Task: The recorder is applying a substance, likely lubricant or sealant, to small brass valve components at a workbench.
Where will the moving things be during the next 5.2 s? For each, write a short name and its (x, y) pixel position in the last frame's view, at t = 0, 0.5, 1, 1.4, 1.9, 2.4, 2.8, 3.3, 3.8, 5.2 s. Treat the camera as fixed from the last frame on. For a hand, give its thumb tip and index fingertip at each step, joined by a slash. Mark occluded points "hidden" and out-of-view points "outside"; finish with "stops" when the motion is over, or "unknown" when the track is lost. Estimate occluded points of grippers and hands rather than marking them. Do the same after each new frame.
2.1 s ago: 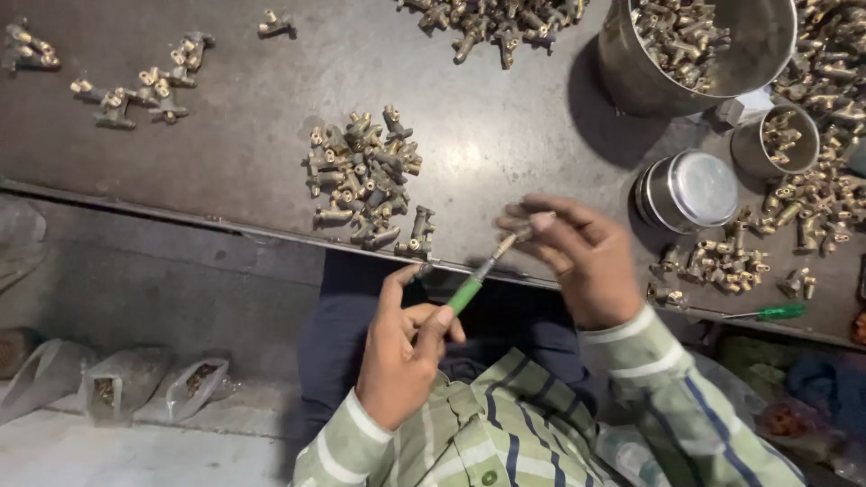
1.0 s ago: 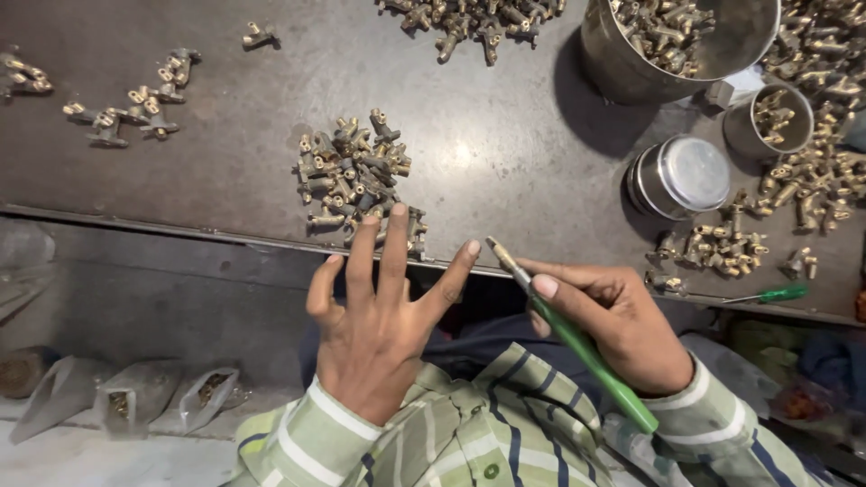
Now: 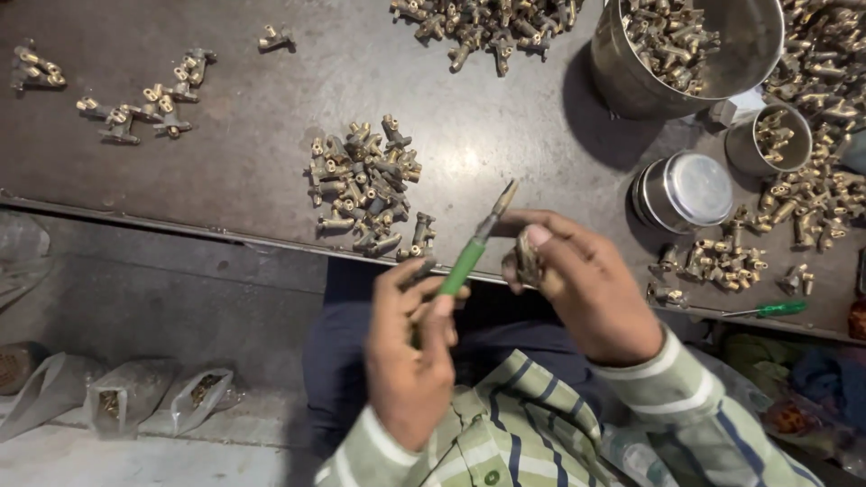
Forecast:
green-handled tool: (464, 265) (478, 295) (451, 297) (461, 301) (465, 296) (473, 300) (475, 311) (457, 309) (584, 205) (474, 281)
brass valve body: (529, 258) (557, 245) (530, 246) (545, 254) (528, 251) (535, 251) (552, 256) (527, 261) hidden hidden
brass valve body: (424, 230) (424, 230) (424, 230) (424, 230) (424, 230) (424, 230) (424, 230) (424, 230) (424, 230) (509, 258)
left hand: (445, 299)/(427, 263) (451, 311)/(439, 273) (427, 315)/(421, 276) (435, 312)/(426, 275) (451, 304)/(434, 270) (468, 310)/(458, 282) (463, 317)/(448, 274) (441, 321)/(428, 278) (563, 240)/(542, 164) (439, 325)/(459, 268)
right hand: (534, 236)/(500, 225) (570, 244)/(550, 208) (558, 224)/(529, 219) (574, 240)/(546, 233) (545, 242)/(529, 231) (555, 236)/(544, 232) (586, 260)/(563, 252) (544, 260)/(527, 247) (555, 245)/(537, 241) (517, 270)/(502, 245)

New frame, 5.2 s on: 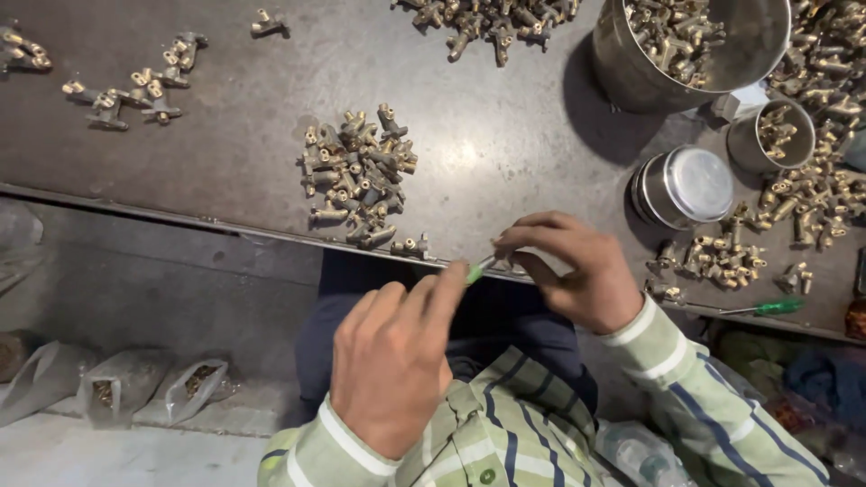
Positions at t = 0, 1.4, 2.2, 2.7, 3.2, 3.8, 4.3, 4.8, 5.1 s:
green-handled tool: (472, 275) (479, 313) (600, 365) (577, 343) (472, 284) (460, 286) (476, 305) (471, 287) (471, 303)
brass valve body: (509, 252) hidden hidden hidden (580, 222) (530, 240) (544, 247) (543, 234) (587, 207)
left hand: (436, 318)/(457, 260) (469, 313)/(448, 259) (481, 306)/(518, 225) (479, 320)/(487, 233) (444, 301)/(430, 265) (435, 306)/(433, 267) (448, 318)/(442, 283) (463, 298)/(454, 260) (466, 313)/(450, 275)
right hand: (517, 265)/(502, 238) (516, 284)/(489, 269) (566, 301)/(533, 267) (556, 279)/(524, 248) (609, 204)/(578, 193) (555, 237)/(538, 216) (560, 249)/(546, 236) (565, 230)/(552, 221) (618, 200)/(594, 192)

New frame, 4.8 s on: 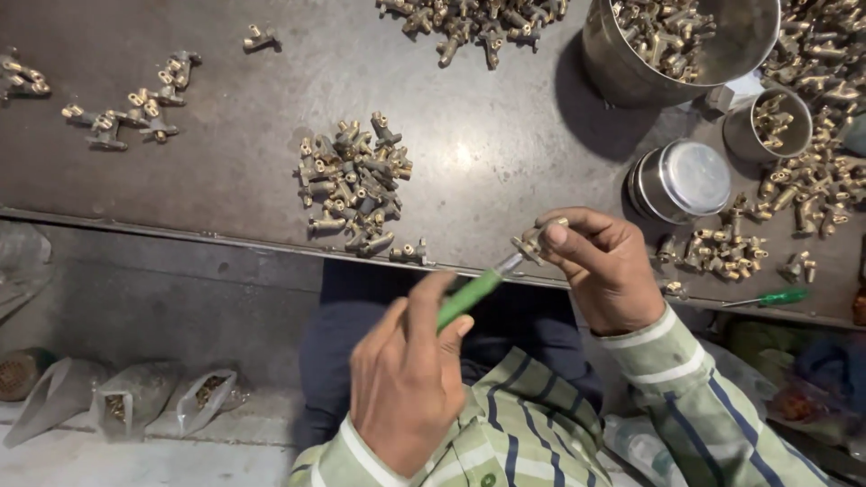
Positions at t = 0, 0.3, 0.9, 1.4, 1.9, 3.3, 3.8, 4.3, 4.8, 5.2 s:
green-handled tool: (465, 296) (466, 312) (454, 315) (591, 202) (343, 298) (404, 334) (450, 308) (458, 323) (574, 340) (599, 361)
brass valve body: (537, 239) (578, 212) (534, 262) (678, 124) hidden hidden hidden hidden hidden hidden
brass valve body: (409, 252) (409, 252) (409, 252) (409, 252) (409, 252) (440, 284) (479, 259) (602, 223) (575, 241) (554, 255)
left hand: (458, 307)/(447, 270) (461, 322)/(445, 285) (440, 322)/(427, 280) (577, 240)/(559, 168) (331, 320)/(303, 278) (387, 346)/(374, 317) (433, 314)/(417, 279) (442, 329)/(425, 284) (473, 325)/(454, 241) (437, 306)/(507, 243)
right hand: (560, 234)/(547, 226) (611, 202)/(586, 195) (548, 266)/(532, 250) (573, 240)/(553, 238) (459, 253)/(451, 239) (456, 289)/(454, 270) (488, 252)/(474, 234) (612, 187)/(584, 176) (557, 282)/(531, 260) (559, 297)/(524, 277)

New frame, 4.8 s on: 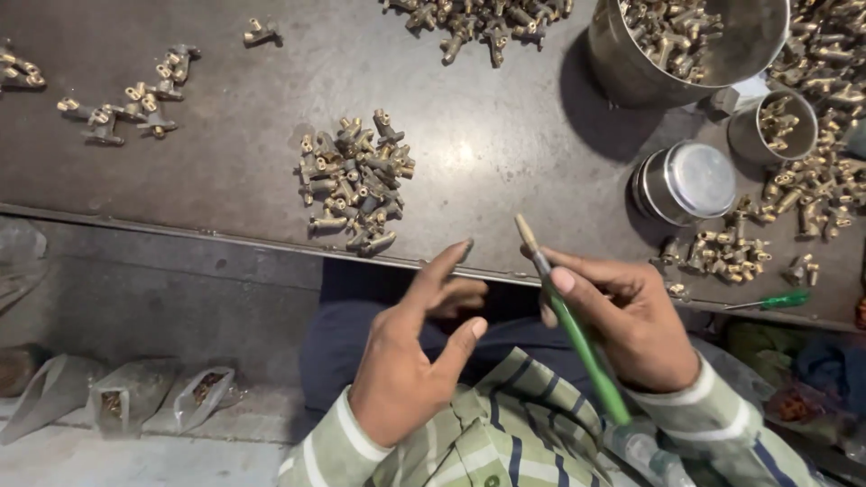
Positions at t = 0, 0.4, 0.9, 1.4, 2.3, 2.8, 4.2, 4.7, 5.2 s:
green-handled tool: (579, 340) (605, 361) (461, 279) (483, 302) (466, 291) (481, 293) (482, 292) (441, 302) (570, 163)
brass valve body: (584, 239) (562, 253) (534, 272) (574, 248) (542, 237) (549, 235) (551, 246) (519, 263) (690, 103)
left hand: (478, 324)/(460, 238) (441, 303)/(515, 241) (445, 302)/(431, 268) (456, 316)/(449, 276) (460, 301)/(441, 266) (476, 302)/(466, 273) (453, 323)/(454, 298) (418, 321)/(409, 298) (539, 198)/(529, 144)
right hand: (563, 280)/(537, 257) (565, 296)/(529, 275) (537, 244)/(506, 230) (580, 244)/(550, 203) (556, 237)/(538, 220) (564, 227)/(549, 220) (565, 252)/(547, 224) (537, 257)/(522, 245) (575, 222)/(551, 221)

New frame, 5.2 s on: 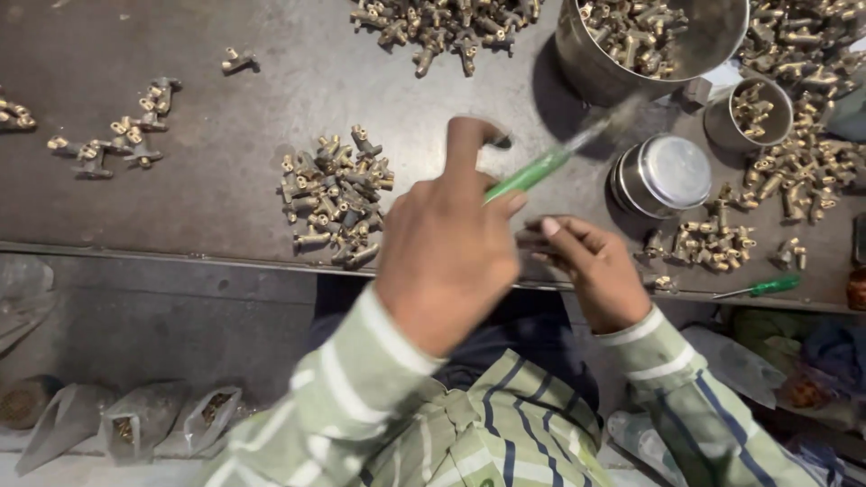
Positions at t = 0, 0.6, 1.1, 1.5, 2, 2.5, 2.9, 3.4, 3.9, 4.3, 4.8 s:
green-handled tool: (528, 176) (240, 205) (333, 168) (417, 175) (366, 302) (428, 309) (467, 295) (383, 336) (479, 321) (461, 341) (585, 362)
brass valve body: hidden hidden hidden hidden hidden hidden (519, 263) (426, 288) (526, 265) hidden hidden
pile of brass valves: (334, 195) (334, 195) (364, 200) (445, 211) stops
left hand: (502, 211)/(488, 160) (255, 208)/(203, 188) (344, 178)/(295, 159) (425, 184)/(382, 155) (362, 310)/(331, 276) (414, 318)/(392, 283) (443, 346)/(464, 284) (381, 355)/(369, 333) (466, 334)/(436, 282) (447, 341)/(437, 290) (468, 346)/(464, 256)
right hand: (552, 228)/(530, 228) (392, 181)/(392, 153) (362, 178)/(353, 149) (466, 189)/(460, 158) (511, 226)/(510, 214) (526, 230)/(527, 223) (517, 250)/(514, 249) (516, 234)/(488, 240) (532, 248)/(516, 230) (529, 278)/(500, 264) (550, 308)/(526, 279)

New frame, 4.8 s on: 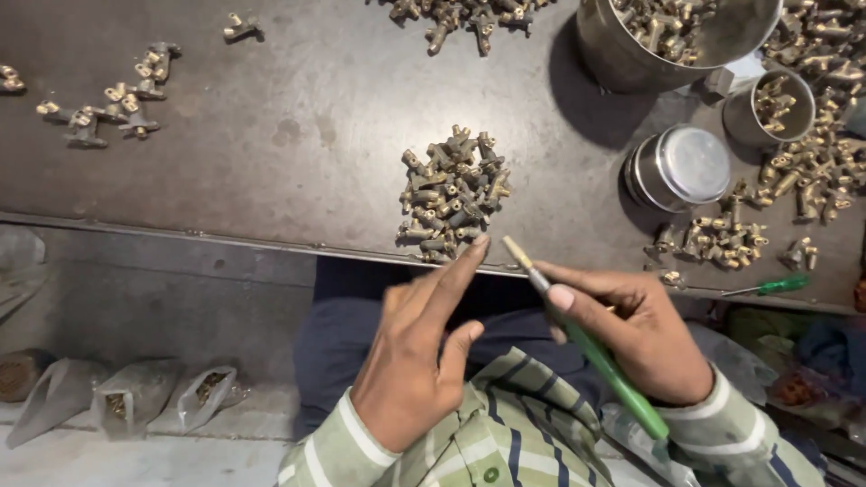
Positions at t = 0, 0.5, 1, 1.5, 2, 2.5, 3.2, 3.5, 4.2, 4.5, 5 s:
green-handled tool: (595, 354) (600, 369) (508, 284) (494, 275) (458, 293) (480, 309) (480, 306) (477, 308) (459, 295) (452, 326) (593, 164)
brass valve body: hidden hidden hidden (560, 232) (539, 242) (547, 244) (587, 213) (568, 253) (532, 262) (537, 279) hidden
left hand: (477, 335)/(477, 240) (426, 312)/(488, 237) (513, 328)/(464, 249) (454, 308)/(465, 273) (432, 313)/(440, 280) (455, 325)/(454, 296) (464, 316)/(454, 285) (463, 316)/(451, 276) (422, 322)/(431, 297) (436, 331)/(425, 285) (566, 194)/(549, 117)
right hand: (561, 298)/(536, 267) (557, 302)/(522, 275) (525, 246)/(508, 239) (586, 208)/(553, 205) (560, 242)/(542, 217) (562, 243)/(547, 224) (607, 209)/(589, 196) (604, 240)/(569, 211) (565, 254)/(541, 256) (553, 282)/(543, 267) (552, 228)/(544, 218)

